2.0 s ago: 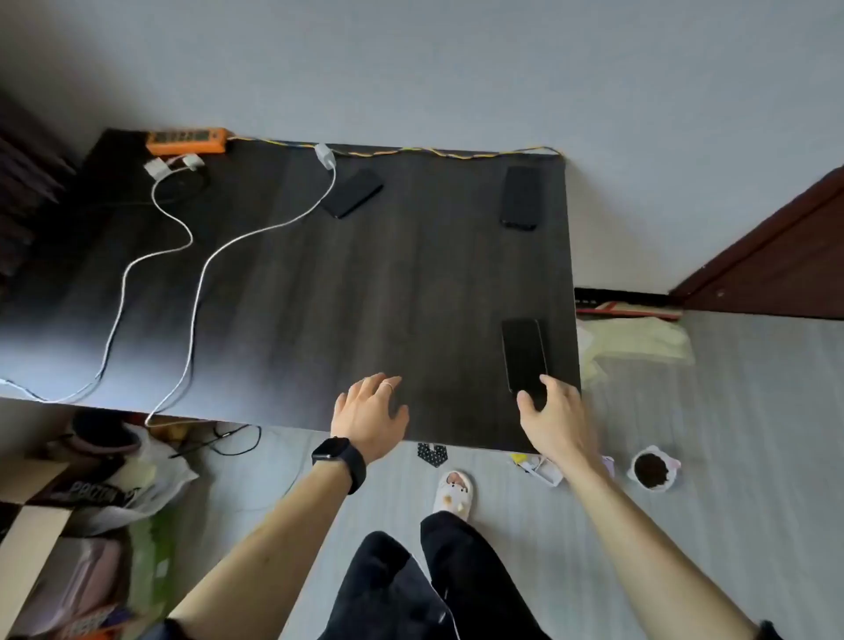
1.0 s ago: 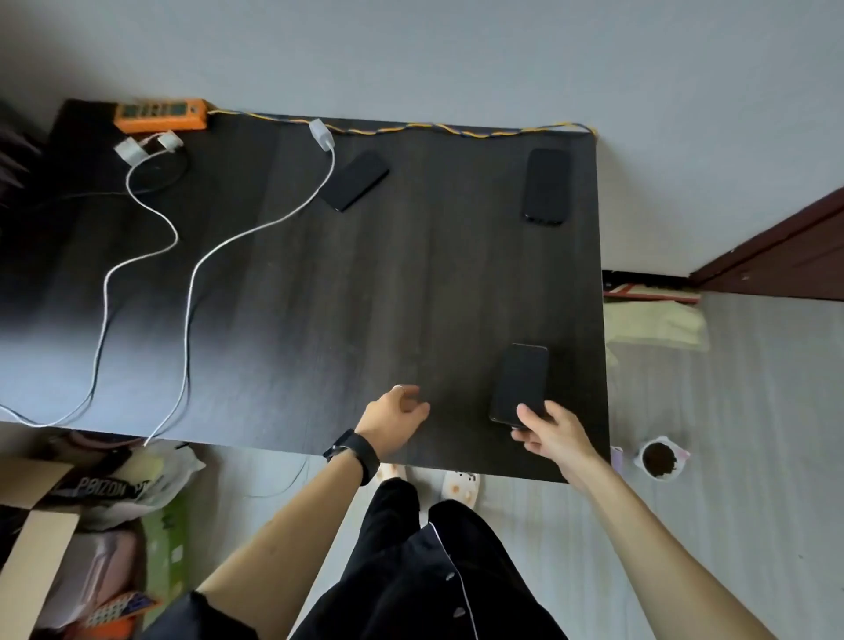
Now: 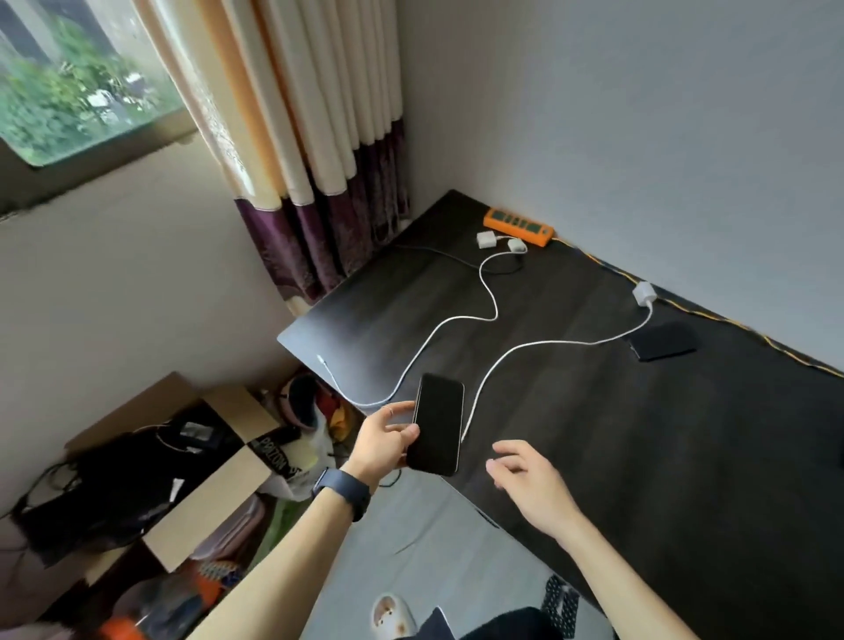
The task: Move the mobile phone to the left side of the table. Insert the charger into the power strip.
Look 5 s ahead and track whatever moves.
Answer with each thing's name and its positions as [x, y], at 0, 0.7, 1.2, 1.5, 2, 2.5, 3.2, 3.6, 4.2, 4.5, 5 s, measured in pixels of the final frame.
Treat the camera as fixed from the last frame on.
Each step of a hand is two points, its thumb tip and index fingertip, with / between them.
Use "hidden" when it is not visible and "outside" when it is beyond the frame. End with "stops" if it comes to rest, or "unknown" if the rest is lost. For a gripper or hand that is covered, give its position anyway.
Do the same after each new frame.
black smartphone with silver rim: [437, 424] [363, 348] [369, 340] [365, 343] [370, 341] [357, 350] stops
small white charger: [517, 245] [517, 245] [517, 245] [517, 245] [517, 245] [517, 245] [517, 245] [517, 245] [511, 244] [509, 207] [504, 215]
large white charger: [487, 239] [487, 239] [487, 239] [487, 239] [487, 239] [487, 239] [505, 227] [544, 271] stops
white charging cable: [435, 330] [435, 330] [435, 330] [435, 330] [435, 330] [435, 330] [477, 309] [480, 326] [475, 287] stops
left hand: [413, 431]/[418, 411] [340, 337]/[353, 325] [365, 335]/[355, 312] [355, 343]/[348, 316] [362, 332]/[357, 308] [435, 273]/[436, 252] [442, 270]/[445, 252] stops
right hand: [489, 465]/[490, 450] [438, 365]/[449, 346] [427, 384]/[445, 359] [413, 381]/[436, 353] [416, 367]/[431, 356] [471, 245]/[481, 240] [505, 233]/[514, 216] [540, 273]/[559, 265] [503, 243]/[517, 242] [504, 207]/[514, 198] [503, 216]/[507, 206]

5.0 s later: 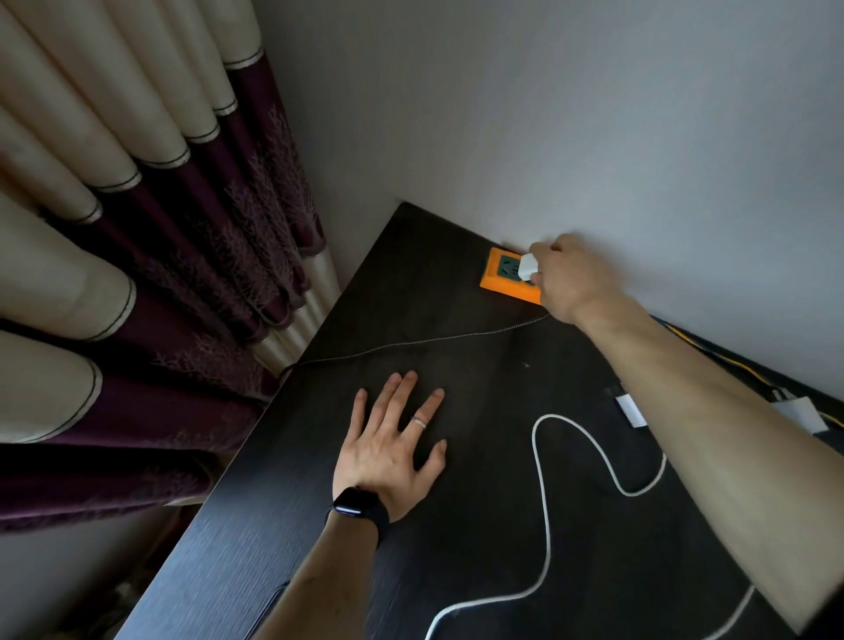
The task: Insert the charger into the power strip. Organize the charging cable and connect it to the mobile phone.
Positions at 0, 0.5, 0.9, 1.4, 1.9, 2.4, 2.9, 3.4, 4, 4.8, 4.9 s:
small white charger: [529, 267] [519, 266] [509, 272] [513, 270] stops
black multi-head charging cable: [402, 343] [400, 344] [394, 349] [380, 354] [380, 354] [311, 426] outside hidden hidden hidden hidden
left hand: [443, 438]/[437, 383] [442, 435]/[435, 379] [441, 438]/[435, 384] [445, 440]/[439, 384] [344, 379]/[330, 338] [282, 435]/[289, 419] outside outside outside unknown
right hand: [538, 281]/[539, 252] [531, 277]/[531, 252] [525, 276]/[518, 253] [475, 312]/[484, 260] [433, 453]/[447, 406] [407, 457]/[434, 417] [202, 587]/outside outside outside unknown

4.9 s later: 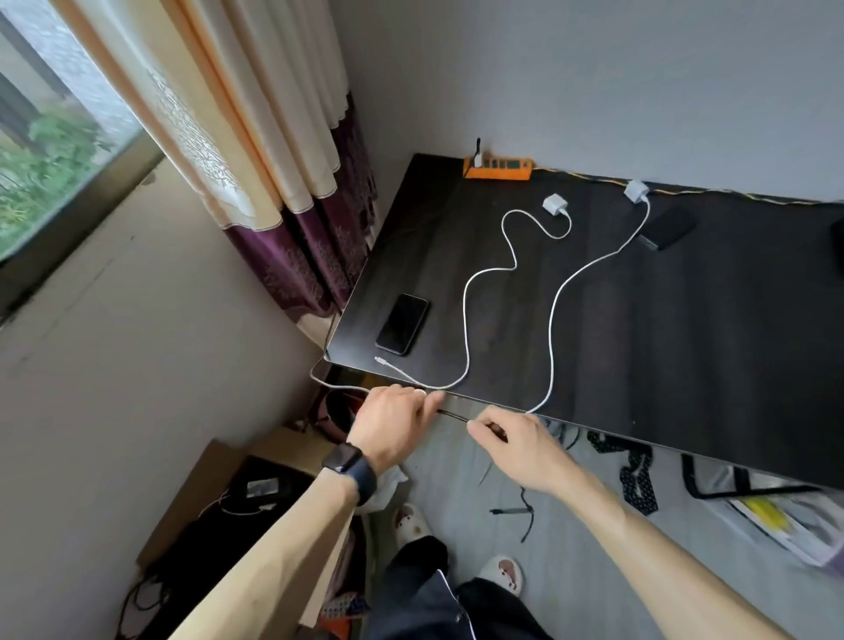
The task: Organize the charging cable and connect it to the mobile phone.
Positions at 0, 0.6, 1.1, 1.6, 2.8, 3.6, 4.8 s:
black smartphone with silver rim: [402, 323] [402, 323] [402, 323] [402, 323] [402, 323] [402, 323] [429, 299]
black multi-head charging cable: [452, 414] [460, 427] [361, 422] [382, 399] [406, 412] [430, 415] [444, 309]
left hand: [437, 392]/[408, 423] [461, 414]/[436, 446] [294, 389]/[287, 416] [386, 391]/[385, 410] [412, 405]/[423, 418] [396, 399]/[376, 388] [434, 287]/[433, 299]
right hand: [473, 422]/[489, 442] [465, 421]/[469, 434] [443, 452]/[461, 468] [378, 405]/[397, 410] [422, 391]/[419, 400] [429, 403]/[430, 420] [434, 305]/[442, 325]

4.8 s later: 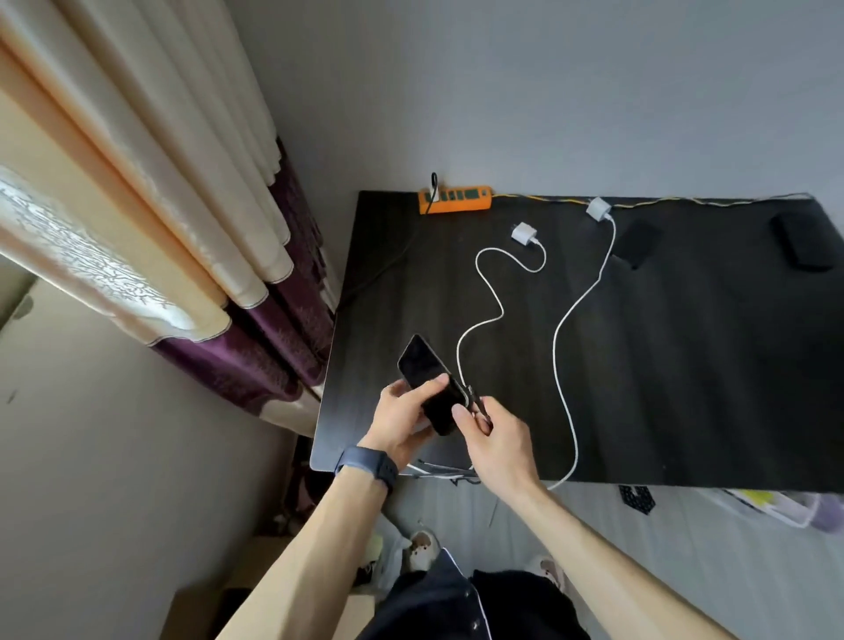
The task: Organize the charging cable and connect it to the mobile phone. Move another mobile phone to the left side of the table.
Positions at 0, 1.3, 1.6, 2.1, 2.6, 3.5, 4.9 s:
black smartphone with silver rim: [433, 380] [440, 378] [438, 356] [400, 381] [361, 414] [370, 398] [362, 391]
black multi-head charging cable: [475, 416] [459, 462] [460, 469] [426, 480] [353, 493] [352, 453] [352, 453]
white charging cable: [477, 325] [477, 325] [477, 325] [477, 325] [462, 327] [468, 303] [468, 303]
left hand: [449, 381]/[443, 386] [437, 392]/[419, 364] [438, 381]/[397, 340] [386, 397]/[372, 349] [347, 425]/[340, 384] [372, 443]/[354, 410] [720, 382]/[717, 339]
right hand: [457, 407]/[475, 433] [477, 423]/[468, 407] [476, 414]/[467, 404] [412, 435]/[417, 456] [479, 437]/[491, 443] [453, 456]/[464, 414] [832, 436]/[835, 400]

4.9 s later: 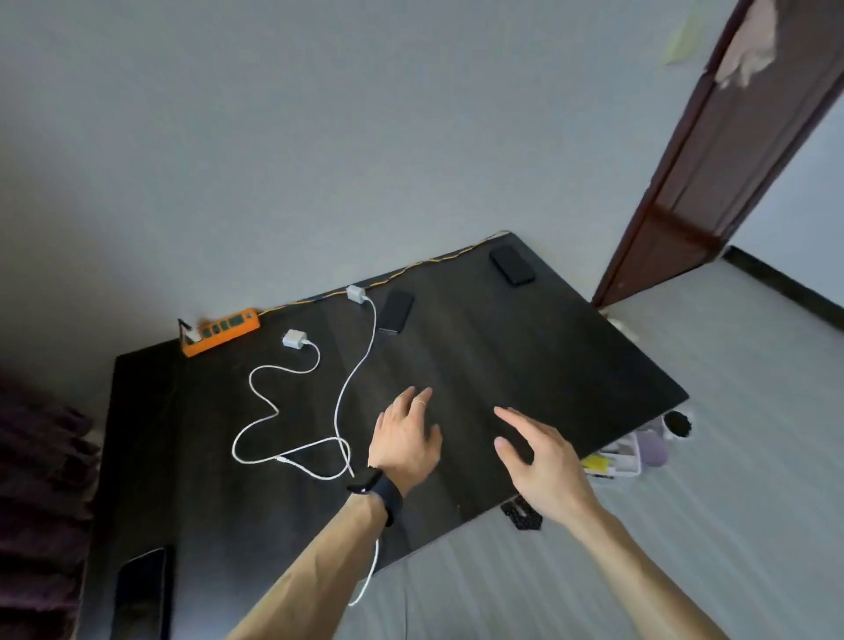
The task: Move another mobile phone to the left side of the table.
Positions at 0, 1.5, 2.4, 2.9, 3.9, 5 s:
dark blue smartphone: [394, 311] [415, 321] [468, 344] [473, 474] [238, 556] [246, 555]
left hand: [434, 426]/[425, 389] [432, 345]/[413, 343] [478, 341]/[477, 351] [471, 500]/[448, 468] outside/[162, 586] [172, 636]/[165, 583]
right hand: [500, 442]/[496, 409] [508, 382]/[505, 354] [496, 353]/[489, 348] [507, 499]/[497, 485] [252, 570]/[256, 559] [255, 564]/[271, 564]

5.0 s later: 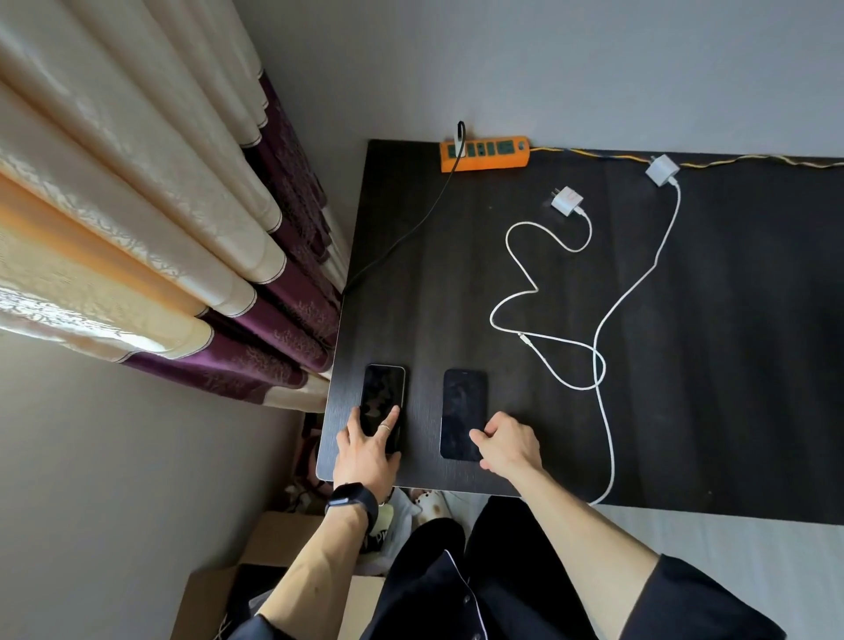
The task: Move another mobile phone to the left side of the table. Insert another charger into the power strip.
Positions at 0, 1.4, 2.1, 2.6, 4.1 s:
dark blue smartphone: [463, 414] [472, 434] stops
large white charger: [567, 201] [568, 199] [495, 140] [481, 139] [497, 140]
white charging cable: [498, 306] [518, 338] [539, 322] [539, 313] [534, 285]
left hand: [395, 449]/[394, 402] [471, 279]/[455, 248] [469, 275]/[454, 245] [470, 275]/[454, 246] [492, 368]/[460, 333]
right hand: [472, 429]/[485, 436] [560, 206]/[578, 193] [501, 149]/[498, 121] [490, 146]/[482, 119] [540, 405]/[554, 378]

